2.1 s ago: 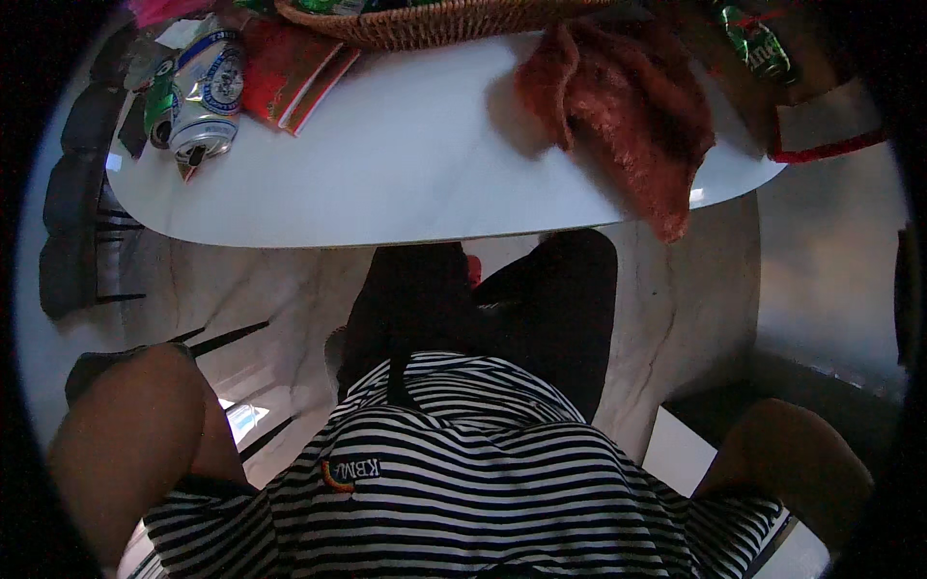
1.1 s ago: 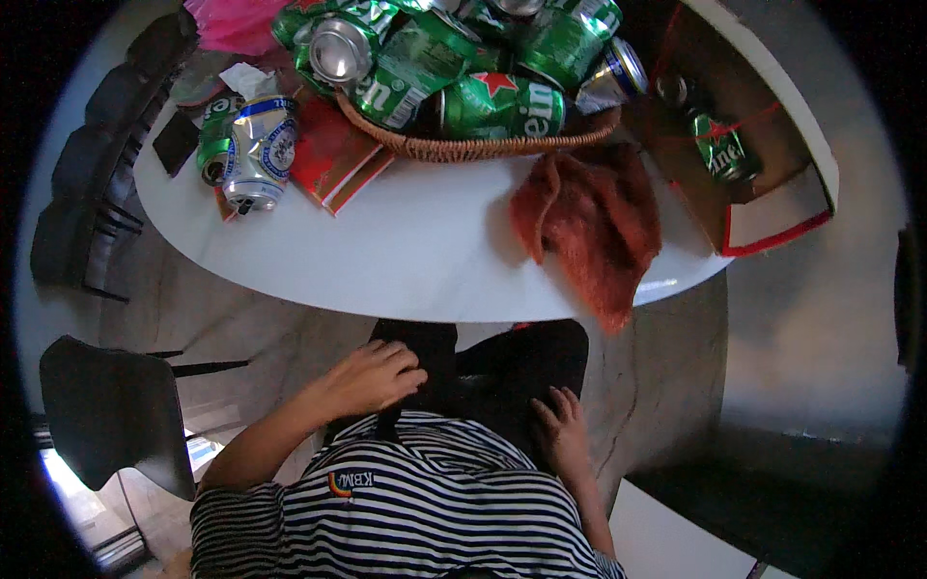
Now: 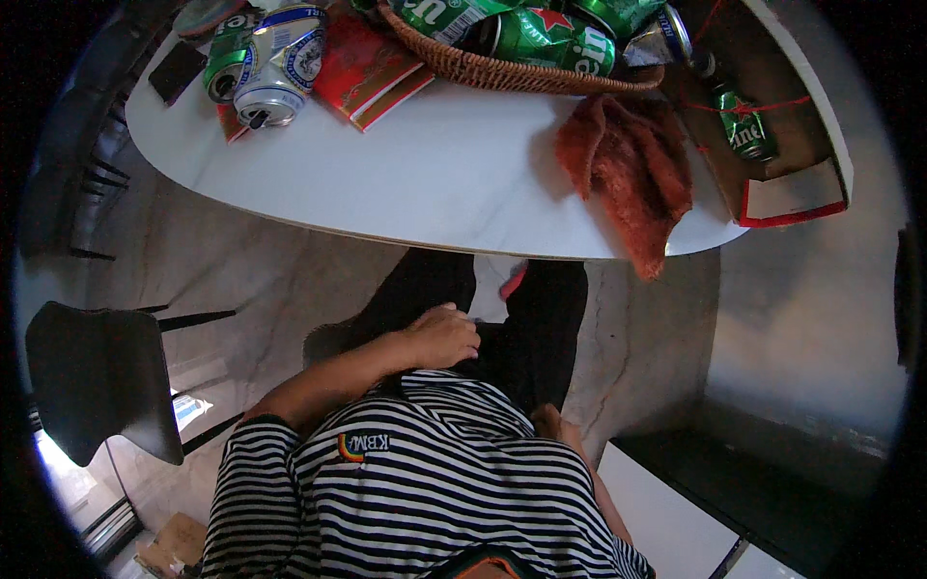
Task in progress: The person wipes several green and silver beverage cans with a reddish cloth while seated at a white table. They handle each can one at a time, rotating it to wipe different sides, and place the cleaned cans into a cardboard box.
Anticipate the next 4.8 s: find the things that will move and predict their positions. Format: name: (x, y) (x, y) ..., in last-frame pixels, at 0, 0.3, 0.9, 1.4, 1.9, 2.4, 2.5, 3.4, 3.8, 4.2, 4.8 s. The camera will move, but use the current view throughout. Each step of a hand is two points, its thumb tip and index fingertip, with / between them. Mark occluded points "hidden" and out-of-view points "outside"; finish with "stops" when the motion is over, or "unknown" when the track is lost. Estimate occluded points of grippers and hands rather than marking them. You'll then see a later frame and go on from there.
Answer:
reddish fuzzy cloth: (626, 171) (626, 171) (626, 171) (626, 171) (626, 171) (616, 179) (670, 235) (700, 238) (632, 184) (658, 187) (643, 224)
crushed green Heineken can: outside outside outside outside outside outside outside (566, 117) (591, 147) (571, 191) (621, 188)
left hand: (472, 359)/(466, 352) (469, 358)/(466, 352) (497, 227)/(498, 202) (433, 257)/(435, 242) (398, 254)/(396, 240) (396, 313)/(399, 306) (382, 309)/(408, 294) (548, 155)/(503, 84) (602, 216)/(569, 149) (554, 156)/(574, 172) (629, 277)/(603, 168)
right hand: (536, 427)/(536, 412) (536, 413)/(530, 397) (488, 263)/(517, 252) (465, 266)/(471, 230) (653, 248)/(671, 188) (622, 225)/(628, 179) (665, 267)/(678, 221) (664, 228)/(698, 179) (608, 180)/(637, 139) (643, 166)/(650, 113) (612, 214)/(611, 180)

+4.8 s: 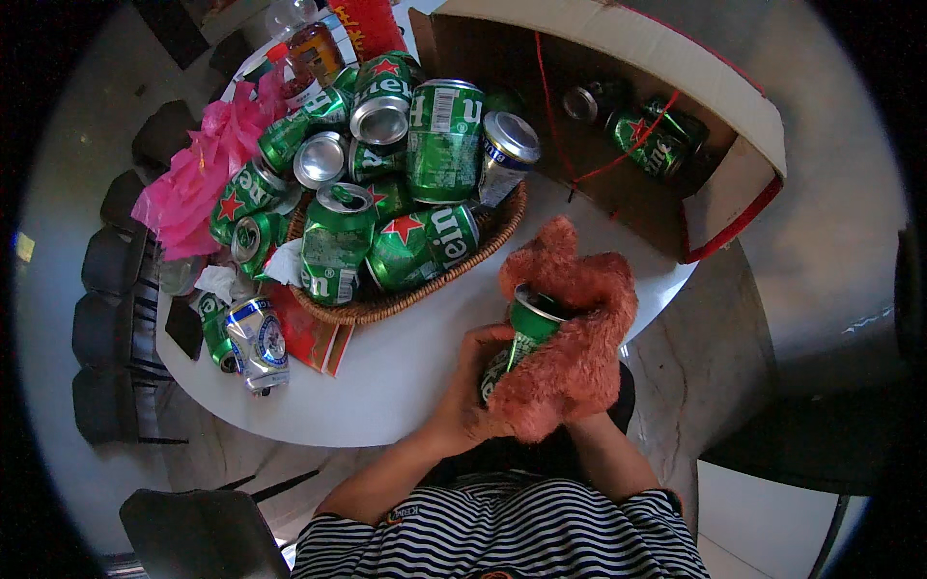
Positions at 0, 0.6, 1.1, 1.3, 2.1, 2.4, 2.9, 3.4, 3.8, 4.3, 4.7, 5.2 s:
reddish fuzzy cloth: (577, 333) (582, 352) (563, 368) (554, 360) (565, 387) (535, 392) (590, 377) (526, 390) (513, 377) (526, 392) (545, 368) (543, 373)
crushed green Heineken can: (521, 342) (494, 348) (508, 383) (505, 377) (491, 437) (471, 408) (472, 432) (463, 364) (432, 382) (453, 394) (464, 397) (462, 389)
left hand: (532, 430)/(507, 323) (453, 355)/(495, 338) (460, 355)/(492, 341) (476, 358)/(489, 330) (519, 497)/(499, 375) (499, 454)/(462, 361) (487, 441)/(438, 344) (472, 432)/(436, 356) (432, 407)/(390, 333) (444, 425)/(405, 342) (478, 440)/(420, 349) (485, 431)/(426, 351)
right hand: (535, 351)/(532, 311) (576, 355)/(573, 317) (522, 359)/(508, 287) (518, 414)/(503, 287) (522, 462)/(533, 373) (488, 469)/(513, 364) (583, 415)/(570, 325) (479, 420)/(507, 331) (471, 416)/(482, 325) (482, 423)/(494, 317) (505, 399)/(509, 318) (494, 407)/(517, 320)

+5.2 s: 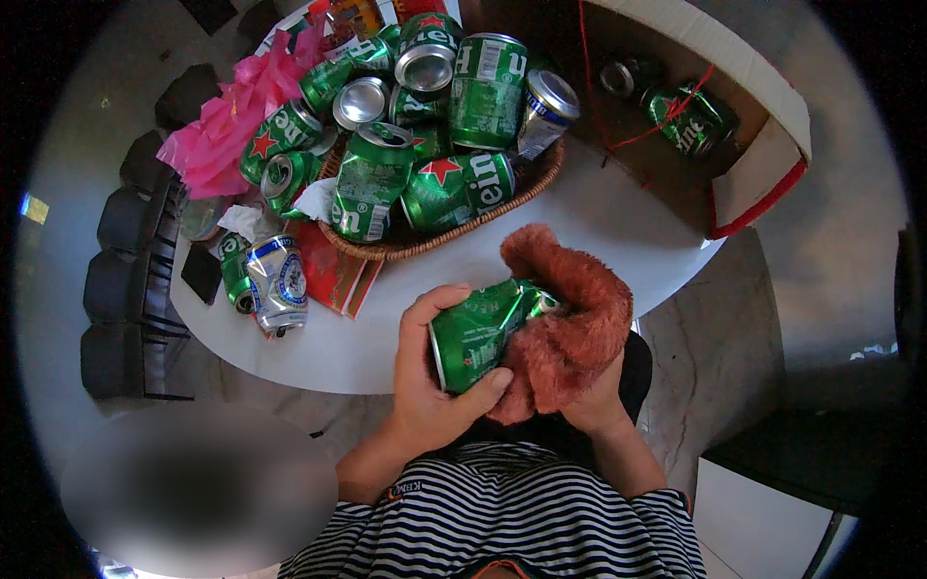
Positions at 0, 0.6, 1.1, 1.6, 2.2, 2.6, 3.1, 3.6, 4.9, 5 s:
reddish fuzzy cloth: (572, 321) (579, 313) (595, 323) (578, 317) (579, 333) (584, 344) (590, 324) (567, 340) (601, 326) (594, 328)
crushed green Heineken can: (490, 330) (499, 340) (515, 331) (496, 324) (512, 361) (507, 378) (514, 319) (444, 299) (527, 328) (506, 335)
left hand: (510, 376)/(456, 288) (511, 377)/(455, 312) (501, 395)/(463, 281) (484, 360)/(458, 293) (456, 359)/(496, 338) (479, 407)/(512, 349) (531, 389)/(489, 286) (494, 365)/(467, 281) (525, 383)/(503, 302) (523, 380)/(500, 304)
right hand: (521, 352)/(550, 265) (525, 362)/(535, 244) (548, 354)/(562, 263) (527, 361)/(550, 280) (523, 397)/(560, 306) (552, 404)/(556, 319) (508, 360)/(560, 269) (568, 335)/(554, 261) (526, 360)/(558, 258) (524, 352)/(554, 271)

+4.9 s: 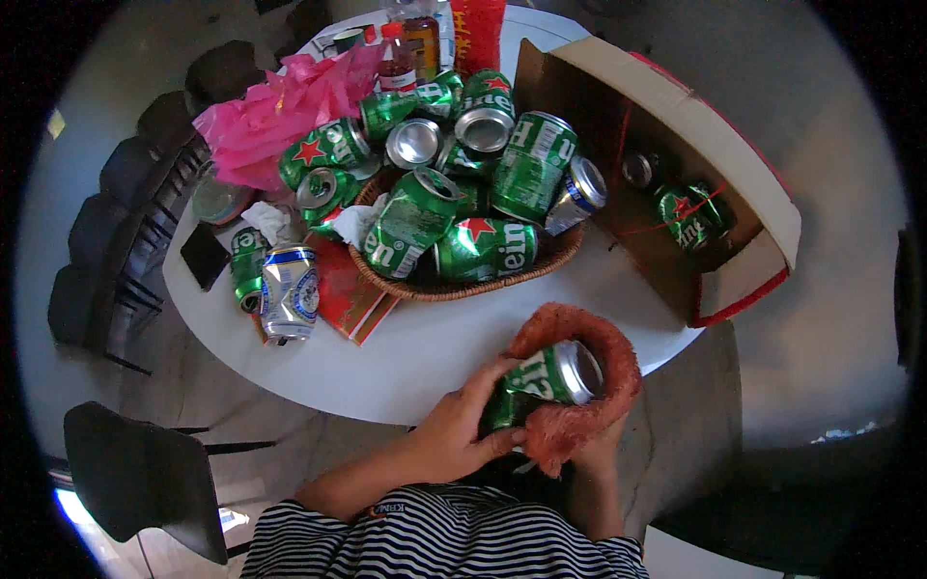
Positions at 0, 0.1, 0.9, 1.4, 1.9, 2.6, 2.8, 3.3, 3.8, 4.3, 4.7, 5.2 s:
reddish fuzzy cloth: (597, 391) (591, 392) (537, 406) (561, 435) (692, 279) (546, 364) (551, 360) (561, 351) (554, 386) (559, 389) (563, 415) (564, 396)
crushed green Heineken can: (543, 385) (528, 387) (461, 350) (550, 371) (714, 217) (693, 178) stops
dented green Heineken can: (413, 223) (413, 223) (413, 223) (413, 223) (413, 223) (421, 213) (422, 210) (527, 332) (504, 395) (499, 427) (510, 402) (522, 375)
left hand: (518, 431)/(509, 358) (517, 429)/(507, 359) (440, 376)/(426, 331) (530, 419)/(513, 356) (518, 427)/(531, 402) (421, 262)/(389, 182) (429, 255)/(390, 173) (522, 390)/(501, 307) (503, 453)/(507, 342) (491, 481)/(512, 377) (487, 453)/(497, 361) (524, 433)/(507, 339)
right hand: (530, 411)/(568, 329) (528, 404)/(564, 339) (498, 436)/(522, 345) (549, 415)/(563, 363) (711, 266)/(704, 246) (567, 357)/(568, 328) (580, 347)/(580, 323) (495, 371)/(547, 283) (517, 414)/(532, 330) (580, 387)/(563, 348) (524, 439)/(541, 342) (527, 400)/(556, 326)

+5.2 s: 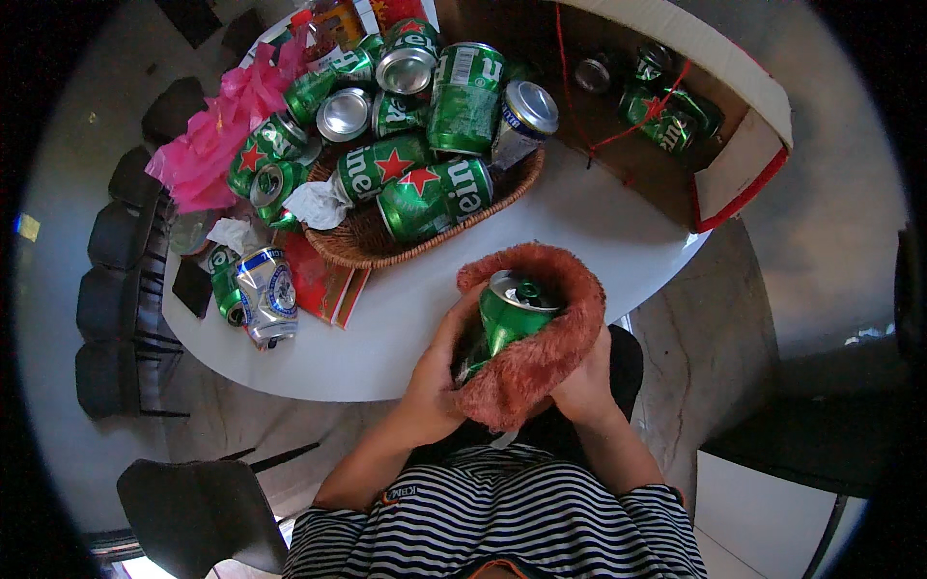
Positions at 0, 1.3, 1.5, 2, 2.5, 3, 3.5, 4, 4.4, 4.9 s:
reddish fuzzy cloth: (553, 336) (559, 326) (545, 330) (540, 322) (545, 320) (513, 333) (559, 324) (579, 325) stops
dented green Heineken can: (507, 321) (505, 325) (493, 318) (478, 326) (449, 327) (420, 313) (463, 330) (500, 325) stops
left hand: (521, 385)/(484, 285) (466, 328)/(471, 290) (488, 341)/(472, 283) (484, 344)/(447, 270) (448, 325)/(417, 271) (458, 344)/(379, 273) (463, 359)/(411, 281) (452, 349)/(464, 298) (473, 374)/(475, 318) (513, 376)/(469, 307)
right hand: (509, 348)/(530, 259) (516, 357)/(539, 269) (496, 360)/(526, 272) (515, 329)/(530, 271) (539, 329)/(549, 276) (481, 393)/(498, 290) (491, 378)/(524, 271) (506, 366)/(546, 261) (517, 359)/(543, 266) (509, 353)/(540, 267)

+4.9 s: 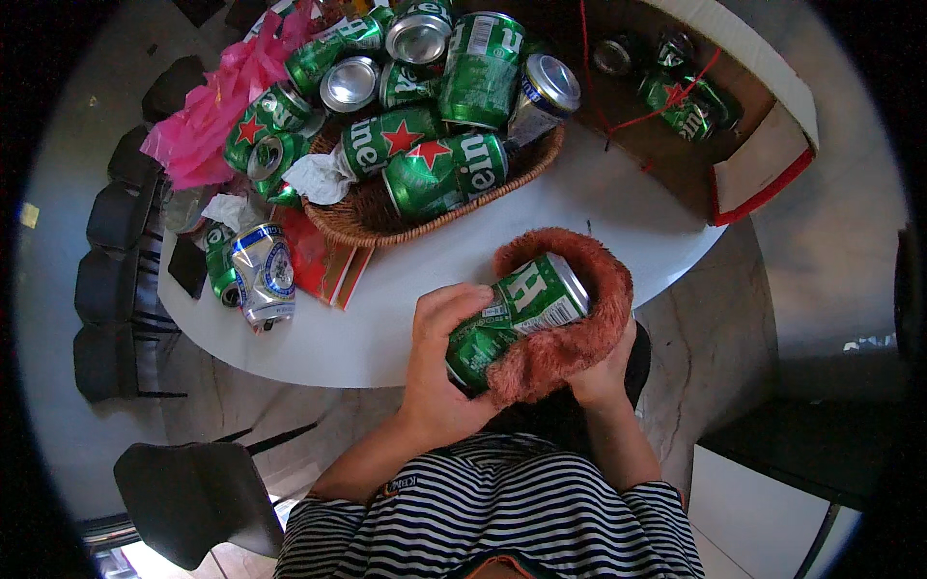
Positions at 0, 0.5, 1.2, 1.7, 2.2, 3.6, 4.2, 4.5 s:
reddish fuzzy cloth: (591, 318) (592, 327) (584, 322) (576, 320) (584, 317) (590, 305) (576, 294) (563, 297)
dented green Heineken can: (516, 318) (518, 320) (509, 320) (505, 316) (520, 321) (525, 307) (505, 331) (490, 340)
left hand: (523, 367)/(481, 292) (517, 378)/(478, 288) (517, 380)/(481, 282) (523, 375)/(473, 278) (515, 371)/(489, 299) (530, 371)/(486, 278) (493, 343)/(496, 303) (498, 353)/(476, 301)
right hand: (521, 342)/(556, 251) (531, 346)/(561, 253) (528, 341)/(557, 251) (519, 341)/(550, 251) (520, 331)/(560, 250) (497, 350)/(557, 239) (537, 345)/(557, 281) (542, 339)/(543, 274)

